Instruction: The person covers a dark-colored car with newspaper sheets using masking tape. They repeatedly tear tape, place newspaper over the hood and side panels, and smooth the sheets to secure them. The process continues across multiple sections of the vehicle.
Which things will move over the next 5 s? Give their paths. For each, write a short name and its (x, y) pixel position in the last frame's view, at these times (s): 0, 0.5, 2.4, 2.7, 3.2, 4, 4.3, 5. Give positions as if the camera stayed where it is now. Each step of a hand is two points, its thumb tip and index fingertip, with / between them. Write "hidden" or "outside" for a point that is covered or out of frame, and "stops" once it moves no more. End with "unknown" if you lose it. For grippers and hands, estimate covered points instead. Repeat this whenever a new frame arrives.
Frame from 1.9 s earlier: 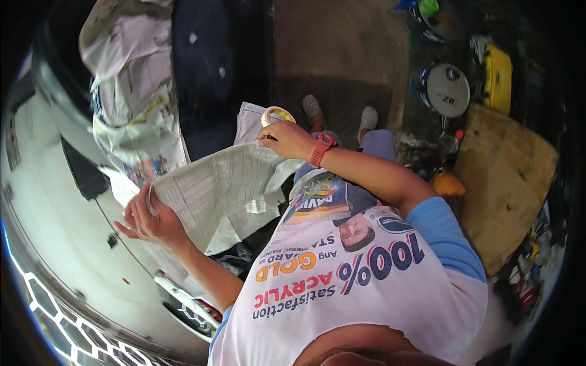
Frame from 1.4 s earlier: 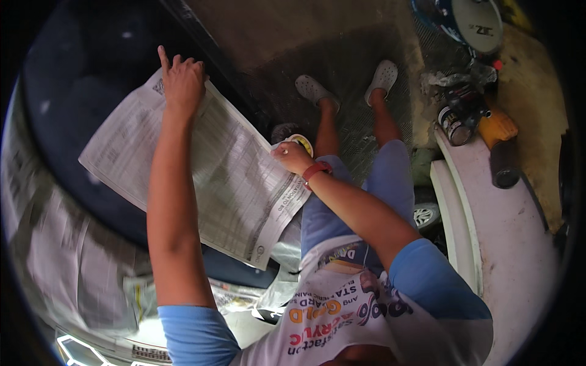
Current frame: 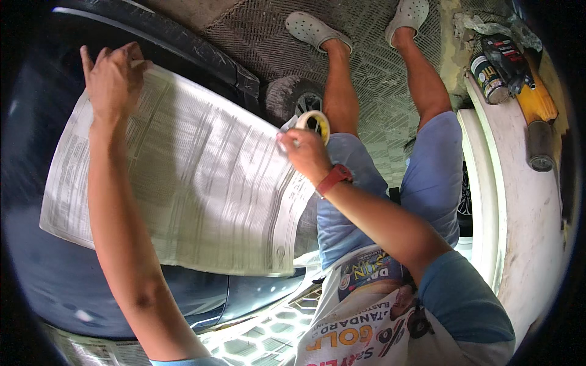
masking tape roll: (313, 127) (286, 162) (462, 144) (471, 131) (446, 139) (451, 120) (490, 99) (417, 206)
newspaper sheet with printed tables: (183, 174) (162, 203) (299, 99) (245, 83) (224, 92) (233, 84) stops
left hand: (142, 63)/(136, 60) (126, 87)/(121, 77) (442, 134)/(457, 136) (154, 32)/(137, 35) (131, 33)/(127, 26) (366, 164)/(356, 138) (355, 208)/(340, 193) (244, 297)/(235, 305)
right hand: (276, 137)/(283, 146) (249, 175)/(259, 186) (456, 165)/(454, 139) (454, 142)/(457, 134) (432, 142)/(432, 140) (437, 132)/(436, 115) (486, 113)/(482, 68) (537, 120)/(536, 84)

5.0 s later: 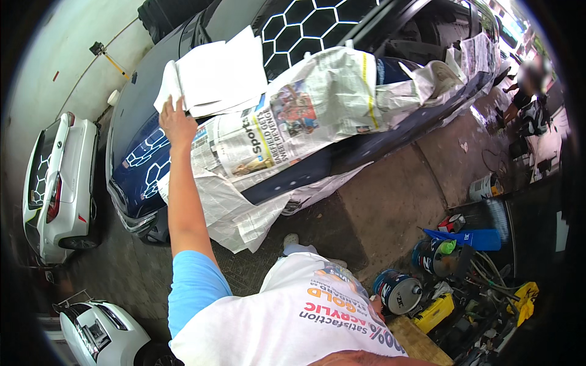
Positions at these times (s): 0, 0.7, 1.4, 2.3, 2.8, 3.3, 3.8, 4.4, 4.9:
masking tape roll: (360, 246) (363, 194) (190, 56) hidden hidden (271, 50) (189, 66) (227, 54) (249, 44)
Business newspaper sheet with photos: (215, 75) (186, 85) (160, 89) (225, 85) (220, 88) (207, 89) (198, 50) (210, 39) (219, 49)
left hand: (186, 116)/(181, 97) (133, 111)/(140, 109) (170, 53)/(173, 45) (189, 73)/(175, 77) (170, 80)/(181, 78) (155, 67)/(168, 67) (172, 67)/(179, 60) (209, 68)/(208, 51) (195, 58)/(205, 54)
right hand: (369, 298)/(376, 290) (357, 201)/(362, 183) (167, 68)/(178, 46) (235, 25)/(235, 31) (259, 18)/(266, 26) (247, 31)/(252, 37) (164, 79)/(178, 57) (203, 55)/(212, 51) (232, 38)/(233, 42)

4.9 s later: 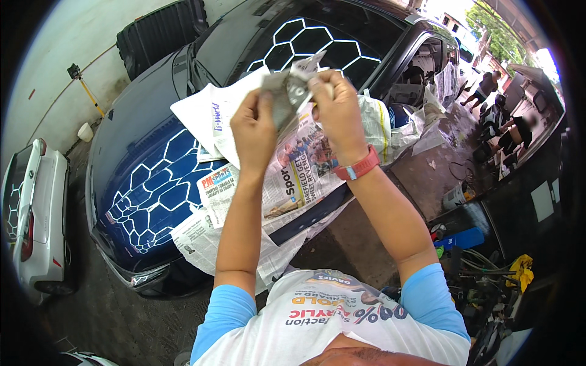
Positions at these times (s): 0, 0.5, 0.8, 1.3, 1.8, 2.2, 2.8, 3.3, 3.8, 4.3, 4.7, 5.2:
masking tape roll: (327, 91) (426, 184) (452, 219) (472, 253) (441, 278) (436, 256) (429, 247) (452, 246) (452, 243) (452, 240) (446, 246) (429, 271)
Business newspaper sheet with photos: (295, 90) (366, 112) (402, 135) (382, 262) (412, 250) (414, 260) (422, 259) (445, 247) (448, 250) (439, 254) (438, 253) (436, 251)
newspaper sheet with dense text: hidden (228, 101) (245, 121) (251, 124) (265, 125) stops
left hand: (269, 93)/(273, 90) (169, 120)/(156, 127) (181, 127)/(177, 130) (226, 123)/(214, 108) (379, 229)/(380, 224) (405, 237)/(411, 234) (439, 233)/(445, 233) (443, 227)/(448, 227) (453, 234)/(455, 232) (444, 235)/(444, 230) (447, 225)/(442, 226) (460, 222)/(456, 222)
right hand: (312, 81)/(308, 85) (453, 126)/(447, 122) (479, 181)/(476, 177) (471, 252)/(469, 256) (442, 273)/(440, 276) (414, 264)/(430, 248) (417, 256)/(419, 249) (446, 254)/(458, 239) (444, 244)/(445, 243) (453, 234)/(450, 238) (444, 249)/(447, 237) (431, 270)/(430, 261)

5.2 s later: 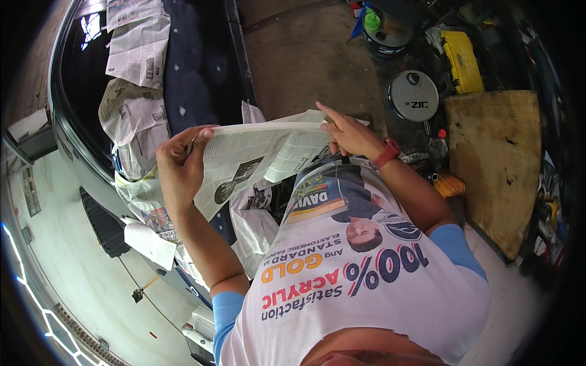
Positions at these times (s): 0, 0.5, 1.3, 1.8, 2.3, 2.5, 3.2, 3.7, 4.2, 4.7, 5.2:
masking tape roll: (328, 126) (325, 116) (319, 101) (325, 101) (331, 101) (333, 101) (330, 122) (283, 49) (268, 55) (279, 66) (259, 126)
Business newspaper sheet with photos: (261, 157) (241, 161) (242, 167) (243, 164) (244, 165) (245, 165) (244, 156) (231, 121) (229, 107) (212, 85) (205, 94)
left hand: (207, 129)/(212, 128) (175, 136)/(171, 131) (238, 143)/(234, 143) (239, 143)/(236, 141) (237, 148)/(233, 146) (234, 147)/(230, 144) (222, 139)/(220, 138) (203, 115)/(217, 93) (201, 127)/(198, 110) (172, 56)/(169, 57) (229, 50)/(232, 45)
right hand: (324, 128)/(320, 109) (301, 114)/(304, 118) (309, 114)/(294, 91) (308, 111)/(311, 111) (318, 113)/(322, 109) (318, 112)/(322, 109) (318, 98)/(321, 98) (265, 81)/(260, 64) (255, 74)/(259, 73) (261, 73)/(263, 74) (241, 122)/(241, 127)

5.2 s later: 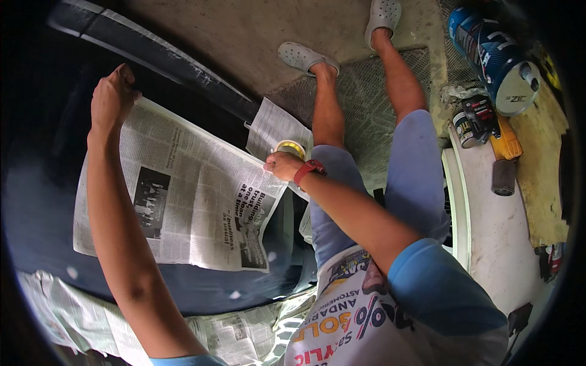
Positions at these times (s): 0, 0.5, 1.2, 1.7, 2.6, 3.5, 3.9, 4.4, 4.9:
masking tape roll: (290, 151) (284, 148) (322, 105) (372, 96) (314, 121) (402, 101) (386, 110) (477, 104) (430, 186)
Business newspaper sheet with photos: (188, 192) (186, 183) (178, 182) (181, 177) (220, 75) (227, 84) (219, 103) stops
left hand: (132, 90)/(128, 77) (142, 89)/(139, 72) (271, 175)/(258, 150) (243, 240)/(221, 241) (294, 111)/(291, 111) (156, 40)/(150, 35) (205, 45)/(198, 25) (345, 183)/(336, 177) (285, 315)/(272, 320)
right hand: (263, 167)/(266, 167) (258, 161)/(264, 162) (295, 118)/(296, 119) (347, 100)/(347, 100) (316, 125)/(309, 109) (398, 107)/(398, 108) (384, 120)/(384, 117) (471, 107)/(473, 89) (495, 81)/(497, 69)

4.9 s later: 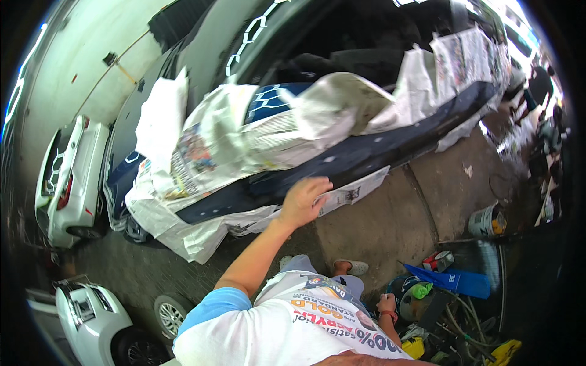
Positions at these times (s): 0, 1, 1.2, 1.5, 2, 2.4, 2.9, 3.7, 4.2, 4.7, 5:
masking tape roll: (362, 275) (309, 237) (237, 189) (206, 119) (154, 102) (173, 157) (347, 285) (414, 256) (489, 281) (412, 198) (348, 223)
newspaper sheet with dense text: (163, 117) (159, 116) (157, 114) (138, 121) (103, 134) (106, 163) (286, 270) (355, 295) (351, 269) (287, 250) (288, 297)
left hand: (323, 198)/(325, 185) (153, 133)/(149, 125) (146, 122)/(145, 113) (111, 127)/(111, 117) (62, 142)/(54, 119) (179, 203)/(132, 150) (332, 282)/(337, 221) (362, 234)/(370, 227) (208, 156)/(219, 149) (151, 189)/(130, 165) (314, 259)/(301, 243)
right hand: (381, 294)/(383, 296) (305, 241)/(315, 224) (230, 197)/(231, 165) (183, 142)/(192, 101) (138, 116)/(147, 107) (146, 166)/(161, 153) (361, 256)/(342, 241) (411, 250)/(411, 241) (476, 247)/(497, 250) (386, 208)/(392, 199) (322, 251)/(328, 237)

